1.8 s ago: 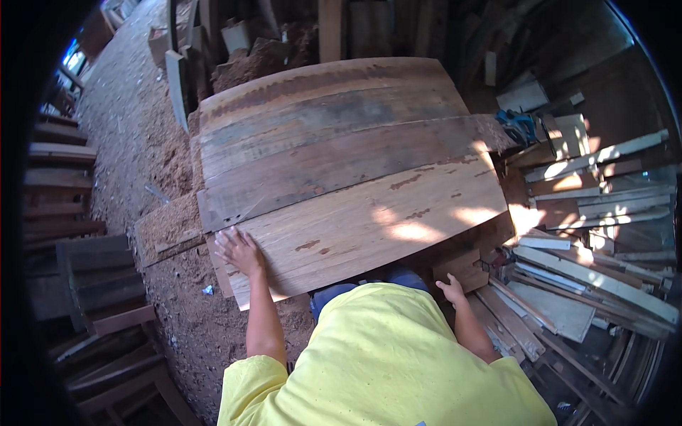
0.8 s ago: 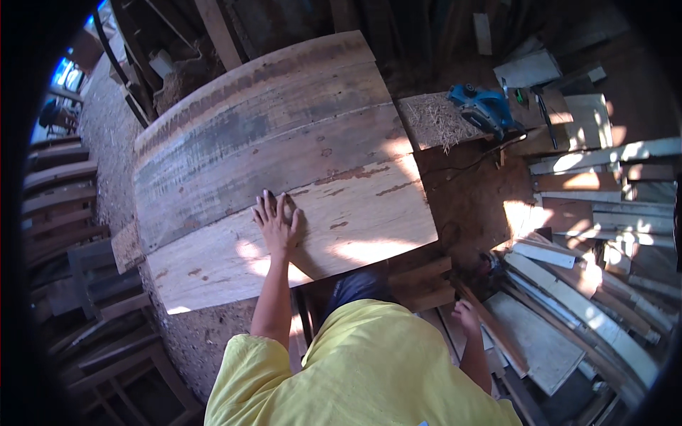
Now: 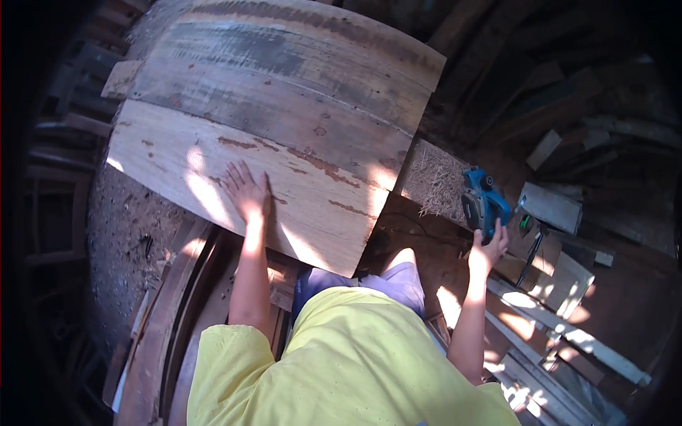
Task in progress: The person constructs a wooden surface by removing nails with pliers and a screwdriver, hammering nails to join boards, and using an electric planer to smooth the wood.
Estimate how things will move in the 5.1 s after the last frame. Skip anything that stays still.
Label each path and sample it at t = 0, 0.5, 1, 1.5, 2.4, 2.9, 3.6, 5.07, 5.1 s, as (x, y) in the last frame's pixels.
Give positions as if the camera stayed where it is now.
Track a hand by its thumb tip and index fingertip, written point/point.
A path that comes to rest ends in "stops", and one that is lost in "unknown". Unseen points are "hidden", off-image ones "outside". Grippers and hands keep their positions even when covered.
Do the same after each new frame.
blue electric planer: (485, 204) (480, 200) (478, 204) (402, 246) (164, 336) (257, 179) (327, 129) (341, 116) (342, 115)
left hand: (263, 172)/(239, 159) (364, 228)/(341, 212) (364, 270)/(344, 256) (327, 280)/(320, 269) (122, 297)/(118, 296) (225, 136)/(202, 116) (251, 138)/(227, 110) (297, 173)/(307, 153) (297, 174)/(307, 152)
right hand: (479, 231)/(500, 219) (484, 199)/(495, 198) (481, 198)/(482, 197) (414, 218)/(414, 222) (145, 387)/(143, 352) (244, 213)/(261, 198) (338, 132)/(344, 135) (348, 105)/(358, 118) (348, 105)/(359, 118)

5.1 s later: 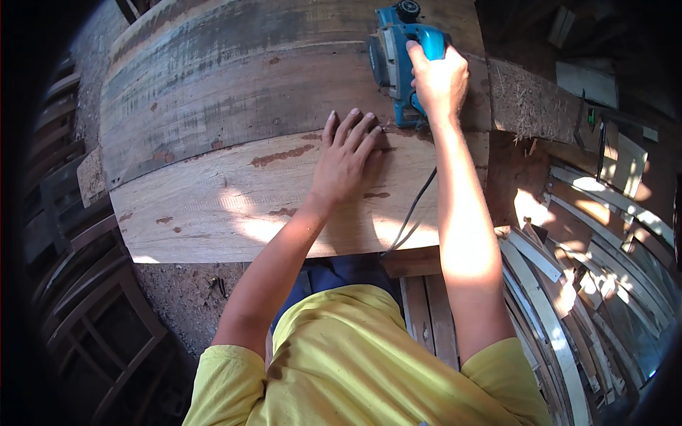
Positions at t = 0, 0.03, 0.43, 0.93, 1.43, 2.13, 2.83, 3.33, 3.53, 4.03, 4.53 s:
claw hammer: (602, 147) (602, 147) (602, 147) (602, 147) (602, 147) (602, 147) (602, 147) (602, 147) (602, 147) (594, 123) (590, 133)
left hand: (379, 153)/(380, 123) (378, 153)/(379, 122) (385, 151)/(382, 120) (300, 152)/(285, 131) (303, 150)/(288, 134) (309, 148)/(292, 130) (299, 149)/(284, 130) (264, 156)/(252, 141) (278, 163)/(255, 155) (355, 245)/(330, 234) (396, 263)/(374, 259)
right hand: (409, 46)/(424, 57) (409, 46)/(423, 57) (414, 46)/(427, 58) (416, 45)/(425, 54) (421, 43)/(428, 55) (428, 42)/(436, 53) (407, 48)/(426, 63) (528, 93)/(530, 87) (588, 136)/(589, 137) (593, 135)/(593, 138) (587, 139)/(588, 138)

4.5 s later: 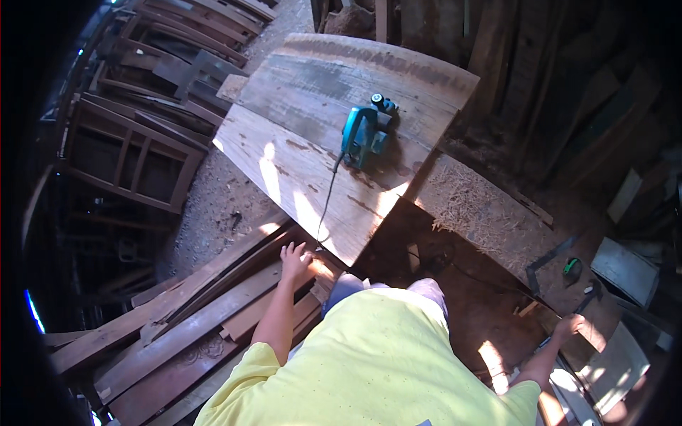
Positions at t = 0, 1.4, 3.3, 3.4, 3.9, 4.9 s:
claw hammer: (581, 307) (312, 164) (337, 152) (337, 154) (329, 159) (312, 148)
long metal nail used as a punch: hidden (294, 189) (301, 135) (301, 135) (303, 138) (305, 140)
left hand: (310, 256)/(303, 243) (305, 190)/(311, 193) (296, 140)/(297, 134) stops
right hand: (574, 313)/(578, 314) (314, 203)/(314, 194) (326, 175)/(336, 173) (326, 176)/(336, 174) (319, 178)/(335, 168) (314, 168)/(319, 147)

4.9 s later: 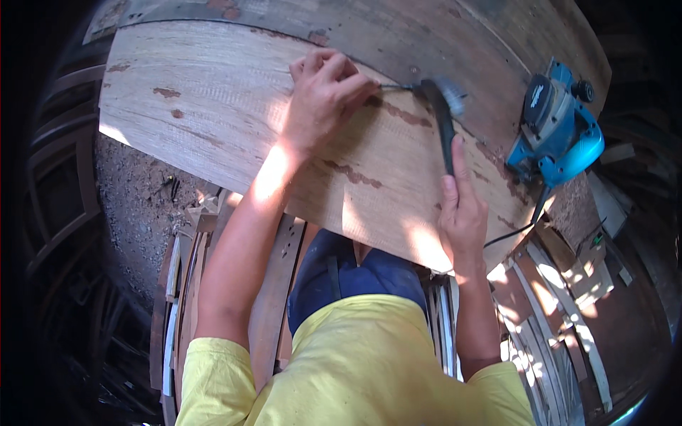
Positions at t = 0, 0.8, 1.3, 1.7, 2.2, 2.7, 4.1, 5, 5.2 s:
claw hammer: (447, 133) (497, 157) (465, 155) (440, 135) (455, 138) (478, 171) (435, 157) (450, 158) (450, 158)
long metal nail used as a punch: (388, 86) (353, 59) (394, 101) (399, 99) (399, 96) (405, 82) hidden (118, 51) (118, 50)
left hand: (366, 85)/(372, 78) (360, 74)/(348, 75) (387, 117)/(382, 118) (394, 118)/(385, 124) (396, 107)/(382, 113) (391, 89)/(381, 89) (379, 115)/(374, 106) (118, 56)/(117, 62) (118, 55)/(117, 61)
right hand: (451, 178)/(465, 134) (482, 197)/(499, 168) (457, 198)/(474, 166) (445, 187)/(460, 153) (450, 178)/(465, 145) (468, 203)/(484, 176) (428, 193)/(450, 169) (288, 2)/outside (282, 10)/outside

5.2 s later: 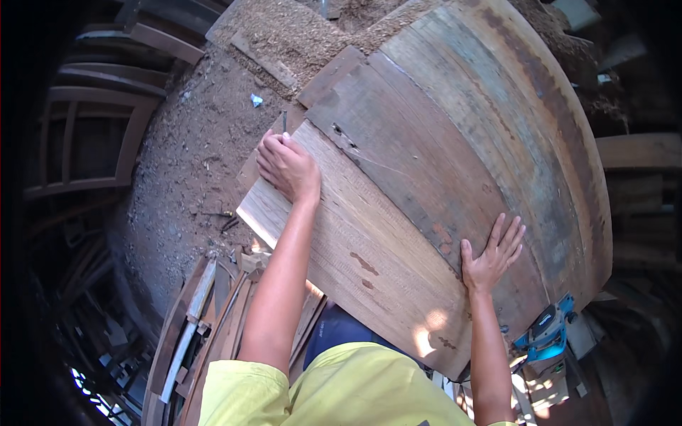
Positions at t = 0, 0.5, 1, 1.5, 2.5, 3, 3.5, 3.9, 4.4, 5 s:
claw hammer: (491, 342) (491, 342) (491, 342) (491, 342) (491, 342) (481, 347) (516, 376) (541, 387) (552, 378) (547, 382)
long metal nail used as a punch: (285, 126) (281, 130) hidden hidden hidden (399, 320) (401, 320) hidden hidden hidden
left hand: (286, 137)/(279, 140) (282, 140)/(277, 143) (270, 142)/(262, 142) (259, 128)/(250, 134) (383, 305)/(383, 295) (394, 323)/(393, 316) (394, 324)/(391, 320) (383, 338)/(374, 331) (417, 368)/(409, 366) (471, 391)/(467, 388)
right hand: (462, 238)/(502, 213) (471, 241)/(499, 217) (465, 241)/(491, 217) (459, 232)/(495, 210) (462, 347)/(480, 342) (458, 362)/(465, 354) (486, 394)/(491, 388) (523, 391)/(522, 392) (543, 377)/(540, 376) (537, 378)/(542, 377)

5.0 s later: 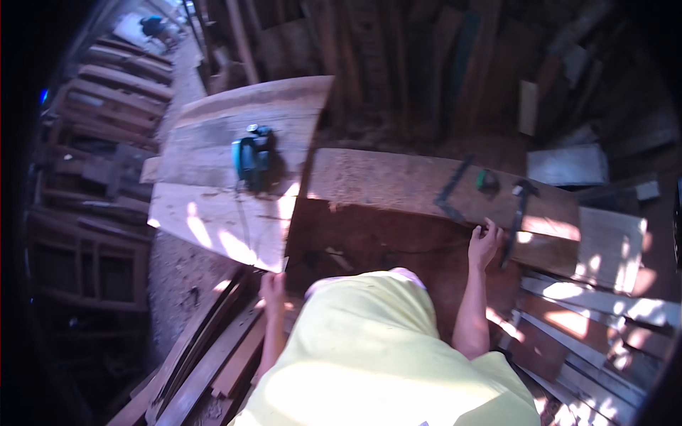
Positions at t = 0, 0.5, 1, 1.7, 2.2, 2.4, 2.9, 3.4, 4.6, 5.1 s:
blue electric planer: (254, 159) (254, 159) (254, 159) (254, 159) (258, 157) (259, 161) (232, 187) (222, 190) (167, 185) (195, 185)
left hand: (281, 275)/(280, 276) (358, 258)/(354, 249) (302, 287)/(300, 280) (310, 326)/(308, 327) (271, 263)/(262, 256) (278, 253)/(271, 243) (269, 272)/(268, 270) (233, 257)/(237, 257) (181, 238)/(185, 233) (208, 250)/(215, 248)
right hand: (477, 228)/(484, 220) (373, 254)/(372, 250) (509, 214)/(509, 216) (371, 195)/(372, 183) (264, 152)/(276, 141) (259, 137)/(266, 140) (243, 182)/(250, 175) (238, 187)/(240, 178) (172, 177)/(173, 173) (212, 184)/(208, 173)

